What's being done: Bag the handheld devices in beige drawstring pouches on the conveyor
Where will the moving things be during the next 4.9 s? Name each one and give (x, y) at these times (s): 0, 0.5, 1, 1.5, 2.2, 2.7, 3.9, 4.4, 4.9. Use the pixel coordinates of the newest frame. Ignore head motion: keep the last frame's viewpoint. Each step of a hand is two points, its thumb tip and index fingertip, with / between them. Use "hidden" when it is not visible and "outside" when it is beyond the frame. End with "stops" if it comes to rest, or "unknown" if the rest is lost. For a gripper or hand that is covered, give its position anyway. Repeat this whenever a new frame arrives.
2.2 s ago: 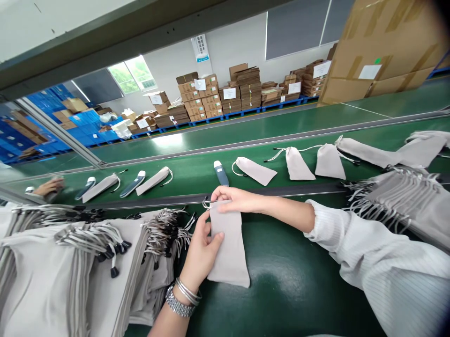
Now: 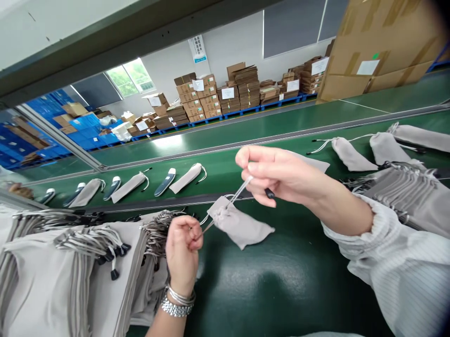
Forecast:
blue handheld device with white cap: (165, 182) (165, 182) (165, 182) (165, 182) (165, 182) (184, 184) hidden hidden hidden
beige drawstring pouch: (240, 224) (318, 188) (401, 151) stops
beige drawstring pouch: hidden (242, 231) (242, 254) (239, 255) (228, 251) (230, 264) (244, 162) (284, 168) (284, 168)
stack of beige drawstring pouches: (415, 198) (415, 198) (415, 198) hidden hidden hidden hidden outside outside
left hand: (183, 223)/(194, 226) (236, 240)/(239, 244) (234, 244)/(232, 253) (216, 239)/(218, 226) (219, 243)/(221, 243) (221, 240)/(220, 243) (209, 221)/(202, 210) unknown
right hand: (245, 169)/(247, 169) (241, 160)/(228, 139) (232, 208)/(222, 209) (229, 220)/(219, 221) (214, 192)/(211, 190) (199, 179)/(204, 167) (243, 112)/(236, 93) outside (426, 200)/(393, 185)

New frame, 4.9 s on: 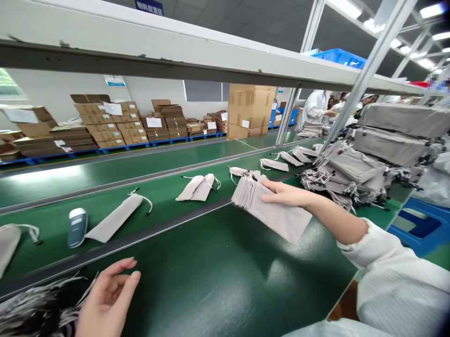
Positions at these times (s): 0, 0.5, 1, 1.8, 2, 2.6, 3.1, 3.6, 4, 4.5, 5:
blue handheld device with white cap: (77, 227) (77, 227) (77, 227) (77, 227) (120, 220) (116, 225) (66, 265) hidden hidden hidden hidden
blue handheld device with white cap: outside outside outside outside outside outside outside outside outside (111, 224) (136, 244)
stack of beige drawstring pouches: (276, 210) (170, 311) (162, 328) (152, 328) stops
beige drawstring pouch: hidden hidden (164, 324) (157, 330) (152, 331) (136, 326) (128, 318) (151, 241) (151, 198) stops
beige drawstring pouch: hidden hidden hidden hidden hidden hidden hidden (145, 325) (150, 323) (140, 329) (134, 334)
left hand: (141, 272)/(131, 263) (155, 282)/(136, 253) (139, 274)/(146, 270) (131, 283)/(138, 279) (130, 284)/(137, 283) (126, 284)/(121, 296) (101, 287)/(88, 301) (106, 285)/(92, 277) (131, 288)/(134, 295) (121, 289)/(125, 299) (126, 286)/(115, 302)
right hand: (261, 198)/(254, 193) (158, 284)/(151, 260) (173, 297)/(167, 275) (140, 265)/(145, 267) (134, 224)/(137, 216) (121, 224)/(135, 204) (123, 267)/(116, 263) (160, 173)/(161, 170) (130, 201)/(123, 186) (107, 234)/(112, 218) (123, 240)/(124, 239)

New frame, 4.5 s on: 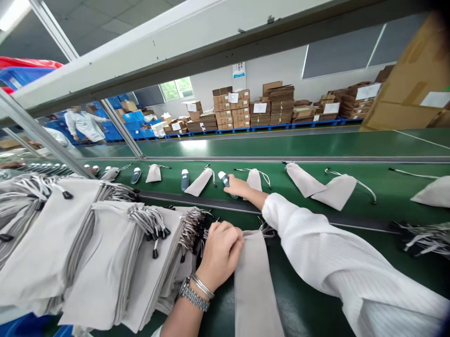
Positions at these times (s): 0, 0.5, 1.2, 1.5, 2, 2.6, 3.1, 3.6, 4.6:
blue handheld device with white cap: (226, 183) (250, 211) hidden hidden hidden hidden hidden hidden hidden
blue handheld device with white cap: (185, 180) (185, 180) (185, 180) (185, 180) (185, 180) (218, 169) hidden hidden hidden
beige drawstring pouch: (255, 284) (256, 288) (264, 238) (281, 206) (433, 198) stops
beige drawstring pouch: hidden hidden (258, 290) (256, 284) (250, 252) (249, 263) (259, 283) (258, 279) (395, 195)
left hand: (238, 238)/(240, 247) (248, 242)/(240, 248) (213, 223)/(203, 223) (241, 243)/(243, 236) (228, 247)/(238, 247) (232, 235)/(239, 245) (244, 239)/(237, 246) (234, 232)/(224, 237) (243, 238)/(243, 234)
right hand: (225, 189)/(228, 179) (251, 204)/(246, 202) (307, 182)/(302, 181) (281, 146)/(282, 136) (227, 189)/(223, 179) (219, 179)/(222, 174) (250, 209)/(245, 202) (250, 237)/(239, 218) (278, 179)/(272, 158)

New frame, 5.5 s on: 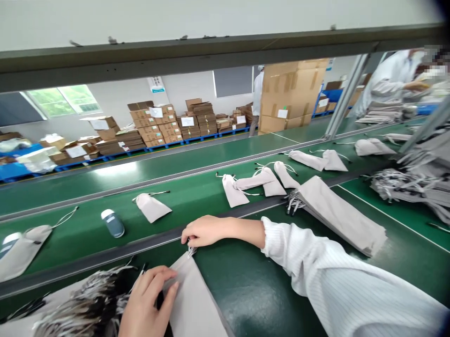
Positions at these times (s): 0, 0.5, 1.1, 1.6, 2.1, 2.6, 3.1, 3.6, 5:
blue handheld device with white cap: (112, 223) (112, 223) (112, 223) (112, 223) (140, 226) (132, 262) (111, 283) (64, 324) hidden
beige drawstring pouch: (195, 302) (195, 306) (196, 312) outside outside outside outside outside (227, 218)
right hand: (191, 243)/(185, 246) (188, 245)/(195, 252) (193, 250)/(196, 254) (164, 224)/(162, 217) (158, 217)/(162, 211) (177, 220)/(183, 207) (173, 230)/(182, 212) (165, 244)/(172, 207) (193, 207)/(177, 190)

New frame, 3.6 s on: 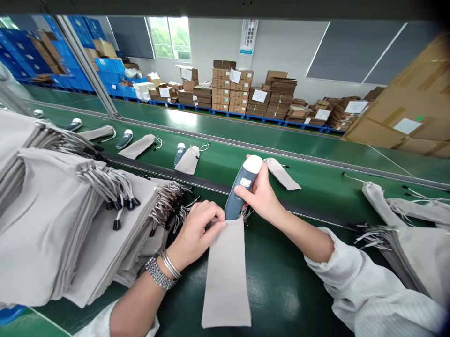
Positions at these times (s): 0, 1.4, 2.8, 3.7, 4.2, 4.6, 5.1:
blue handheld device with white cap: (179, 154) (179, 154) (222, 161) hidden hidden hidden hidden
beige drawstring pouch: (226, 272) (423, 194) stops
beige drawstring pouch: hidden (220, 259) (229, 261) (249, 259) (279, 171) (268, 168) (268, 168)
beige drawstring pouch: hidden hidden hidden hidden (225, 265) (225, 265) (223, 256)
left hand: (223, 220)/(221, 227) (217, 219)/(221, 220) (221, 220)/(218, 227) (205, 200)/(202, 201) (214, 222)/(219, 224) (209, 220)/(217, 222) (206, 223)/(210, 226)
right hand: (234, 187)/(245, 161) (257, 172)/(252, 149) (219, 166)/(225, 159) (268, 191)/(261, 192) (265, 129)/(264, 121) (232, 182)/(227, 183) (232, 191)/(226, 191)

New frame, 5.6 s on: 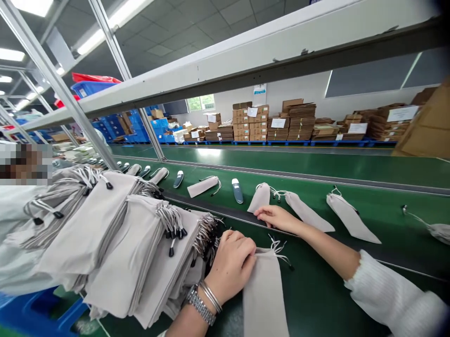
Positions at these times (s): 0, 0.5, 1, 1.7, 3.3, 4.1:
blue handheld device with white cap: (238, 191) (246, 189) (273, 229) hidden hidden hidden
stack of beige drawstring pouches: (264, 295) (264, 295) (264, 295) (264, 295) (287, 299) (286, 328)
beige drawstring pouch: (264, 293) (257, 290) (263, 299) (314, 218) (447, 249) (447, 249)
small stack of beige drawstring pouches: outside outside outside outside outside (343, 273)
left hand: (250, 256)/(252, 261) (260, 256)/(251, 258) (261, 252)/(248, 254) (249, 238)/(247, 232) (263, 255)/(258, 247) (253, 243)/(249, 234)
right hand: (259, 216)/(255, 216) (242, 197)/(246, 188) (265, 217)/(255, 224) (360, 176)/(351, 174) outside (325, 247)/(311, 210)

